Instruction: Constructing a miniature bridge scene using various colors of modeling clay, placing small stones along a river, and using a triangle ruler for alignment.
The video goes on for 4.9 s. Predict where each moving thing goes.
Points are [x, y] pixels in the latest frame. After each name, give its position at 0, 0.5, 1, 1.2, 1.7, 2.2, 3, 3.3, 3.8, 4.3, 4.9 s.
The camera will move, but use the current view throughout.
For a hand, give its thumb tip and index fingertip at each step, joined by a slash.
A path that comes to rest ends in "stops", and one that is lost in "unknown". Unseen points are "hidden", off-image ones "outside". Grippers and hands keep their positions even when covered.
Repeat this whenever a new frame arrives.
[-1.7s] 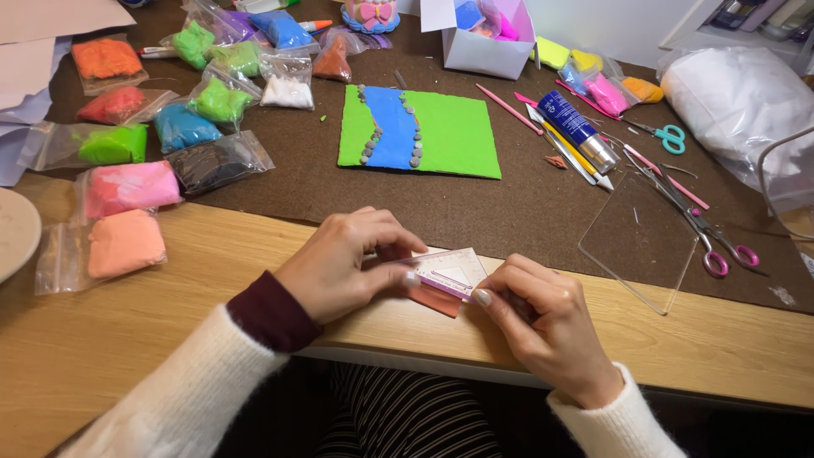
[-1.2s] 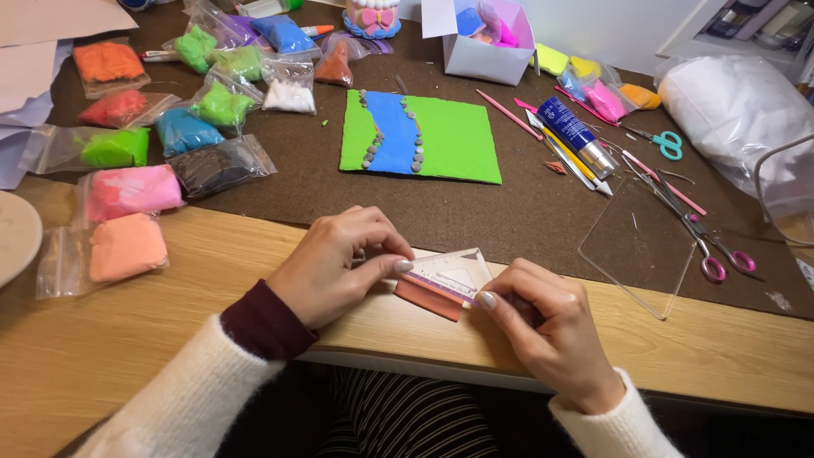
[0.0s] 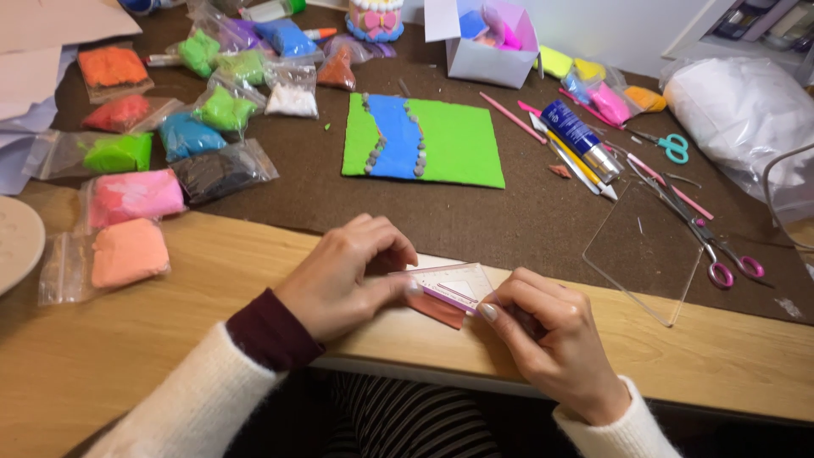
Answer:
left hand: [413, 285]/[407, 272] [406, 272]/[405, 276] [406, 274]/[404, 278] [409, 279]/[406, 275] [402, 275]/[400, 280] [403, 271]/[399, 276] stops

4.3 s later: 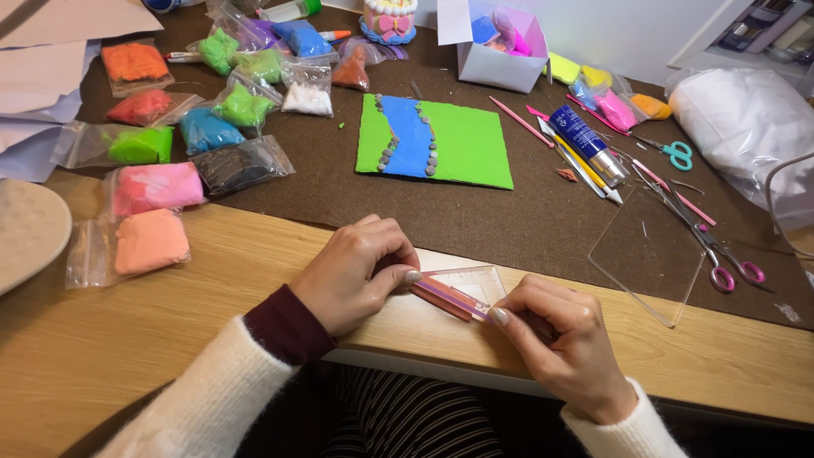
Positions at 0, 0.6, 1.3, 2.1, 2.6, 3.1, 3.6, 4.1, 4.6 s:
clear triangle ruler with purple stripe: [466, 288] [470, 286] [471, 286] [467, 290] [463, 294] [463, 294] [472, 281] [470, 275] [478, 263]
right hand: [495, 310]/[496, 323] [497, 309]/[499, 325] [497, 310]/[500, 323] [496, 313]/[502, 327] [495, 318]/[500, 332] [494, 318]/[502, 332] [501, 304]/[506, 321] [499, 296]/[503, 315] [515, 278]/[507, 283]

